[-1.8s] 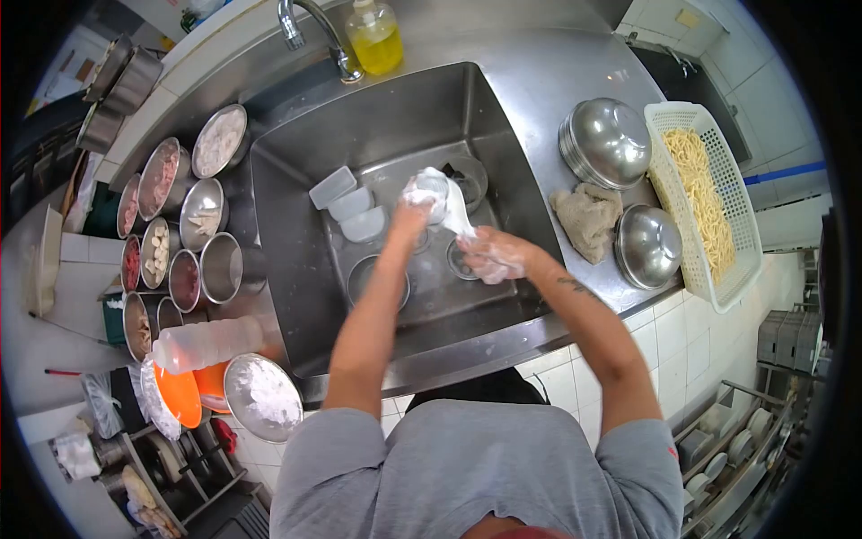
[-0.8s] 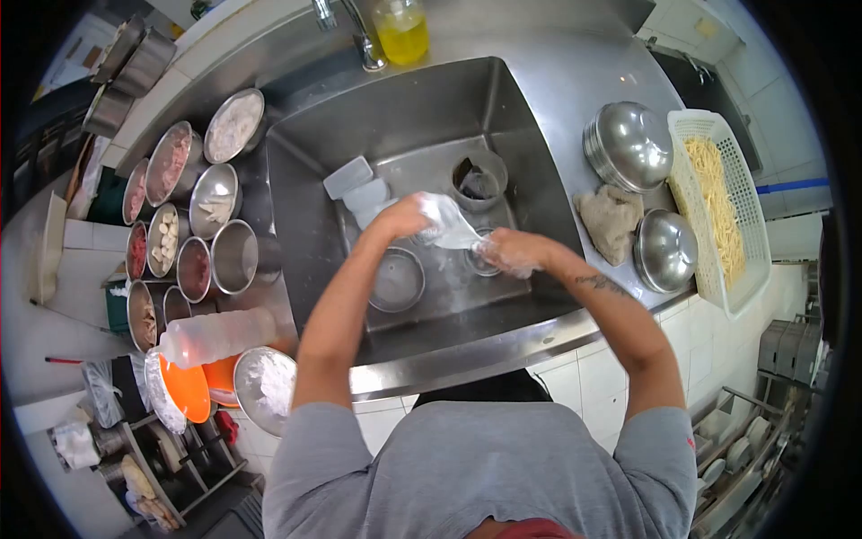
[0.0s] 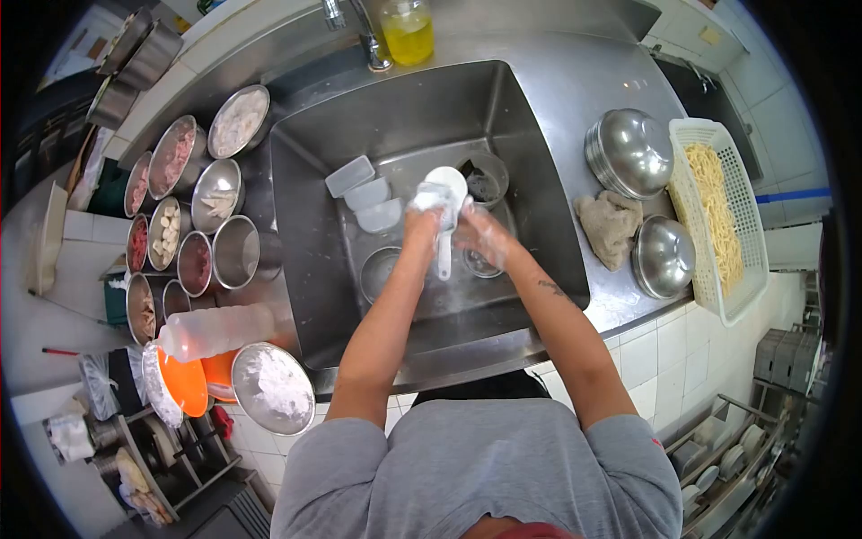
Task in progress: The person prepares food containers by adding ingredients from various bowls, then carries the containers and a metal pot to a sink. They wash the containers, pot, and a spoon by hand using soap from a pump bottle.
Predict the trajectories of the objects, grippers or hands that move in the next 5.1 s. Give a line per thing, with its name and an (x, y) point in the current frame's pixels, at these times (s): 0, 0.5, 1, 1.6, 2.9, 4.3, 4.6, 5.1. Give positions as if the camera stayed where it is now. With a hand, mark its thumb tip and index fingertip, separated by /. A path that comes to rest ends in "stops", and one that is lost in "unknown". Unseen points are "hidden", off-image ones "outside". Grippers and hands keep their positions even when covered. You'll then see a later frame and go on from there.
white plastic rice spoon: (446, 216) (455, 252) (462, 179) stops
soapy white dishcloth: (430, 199) (448, 231) (467, 181) (437, 213) (404, 196) (415, 238) (415, 244) (450, 253)
metal tongs: hidden hidden hidden (484, 253) (429, 224) (477, 186) stops
small steel pot: (483, 257) (483, 257) (483, 257) (483, 257) (483, 257) (475, 255) (505, 247) (468, 257)
left hand: (446, 206)/(448, 196) (458, 238)/(461, 234) (466, 189)/(456, 172) (439, 214)/(434, 212) (416, 193)/(419, 188) (419, 245)/(416, 237) (414, 243)/(403, 229) (459, 273)/(467, 258)
right hand: (461, 205)/(450, 208) (464, 202)/(457, 194) (487, 261)/(491, 257) (487, 269)/(491, 270) (446, 241)/(445, 254) (481, 249)/(479, 240) (478, 256)/(479, 255) (472, 237)/(465, 229)

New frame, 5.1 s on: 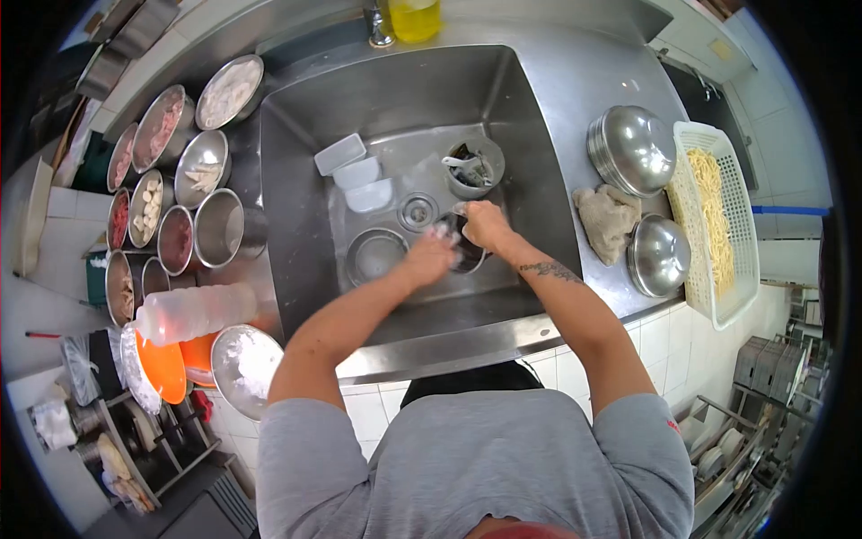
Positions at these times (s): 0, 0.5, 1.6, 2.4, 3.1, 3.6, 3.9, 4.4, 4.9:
soapy white dishcloth: (442, 237) (459, 232) (456, 224) (434, 203) (440, 213) (393, 183) (398, 188) (409, 187) (411, 172)
small steel pot: (459, 243) (447, 214) (440, 205) (444, 208) (455, 231) (433, 202) (441, 211) (446, 198) (444, 207)
left hand: (450, 258)/(459, 244) (460, 247)/(462, 228) (466, 232)/(473, 229) (447, 241)/(450, 225) (455, 229)/(454, 217) (397, 160)/(415, 163) (408, 174)/(417, 171) (430, 192)/(415, 173) (430, 165)/(425, 167)
right hand: (466, 222)/(459, 213) (464, 200)/(449, 189) (459, 197)/(443, 179) (452, 192)/(433, 179) (453, 188)/(454, 184) (476, 151)/(456, 162) (457, 174)/(454, 183) (477, 167)/(464, 182) (469, 162)/(459, 178)

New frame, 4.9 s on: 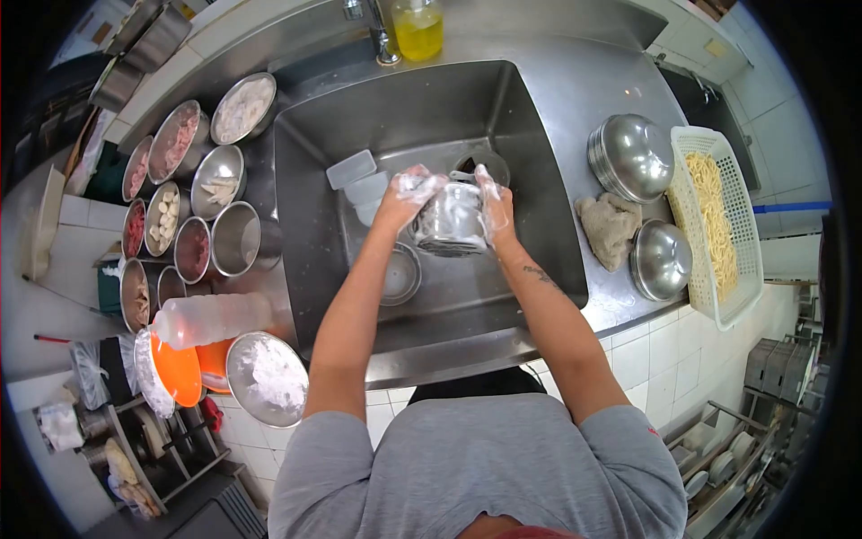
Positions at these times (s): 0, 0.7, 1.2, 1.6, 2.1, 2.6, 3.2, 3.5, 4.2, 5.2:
white plastic rice spoon: (467, 175) (467, 175) (467, 175) hidden hidden hidden hidden (487, 191) hidden (451, 141)
soapy white dishcloth: (419, 186) (438, 221) (450, 238) (492, 180) (500, 181) (495, 167) stops
metal tongs: hidden (480, 183) (480, 183) hidden hidden hidden hidden hidden (499, 154) (491, 192)
small steel pot: (451, 218) (429, 230) (449, 234) (489, 243) (490, 241) (491, 240) (498, 229) (494, 224) (496, 223) (502, 207)
left hand: (437, 179)/(432, 181) (454, 225)/(458, 219) (460, 245)/(459, 239) (488, 179)/(482, 167) (502, 190)/(494, 175) (475, 156)/(477, 142) (459, 159)/(456, 159) (475, 165)/(474, 162) (493, 134)/(493, 129) (428, 166)/(426, 159)
right hand: (474, 175)/(465, 191) (456, 223)/(442, 199) (471, 228)/(459, 209) (508, 241)/(506, 223) (510, 238)/(507, 221) (509, 236)/(508, 218) (513, 229)/(514, 213) (513, 225)/(514, 205) (516, 226)/(515, 207) (521, 220)/(521, 195)

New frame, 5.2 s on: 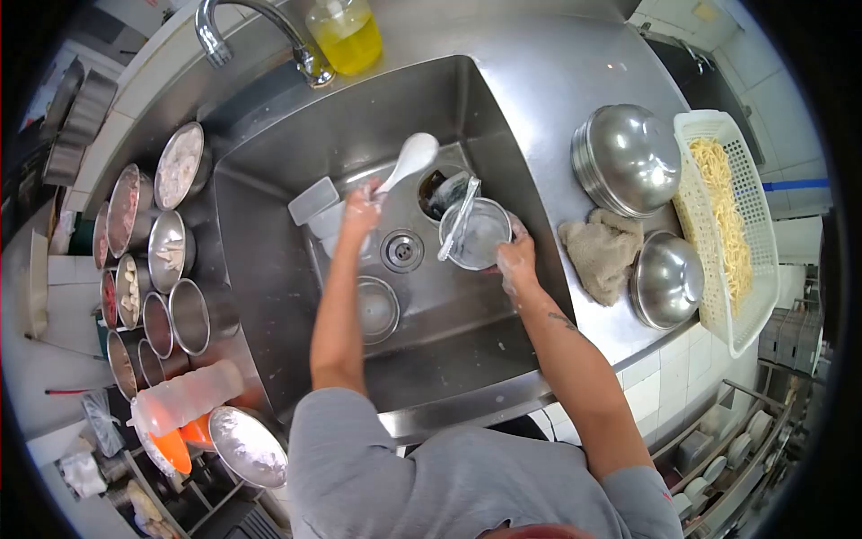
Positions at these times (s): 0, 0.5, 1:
white plastic rice spoon: (407, 163) (492, 227) (471, 207)
metal tongs: (459, 218) (445, 234) (480, 214)
left hand: (384, 196)/(382, 187) (462, 181)/(458, 172) (441, 155)/(433, 148)

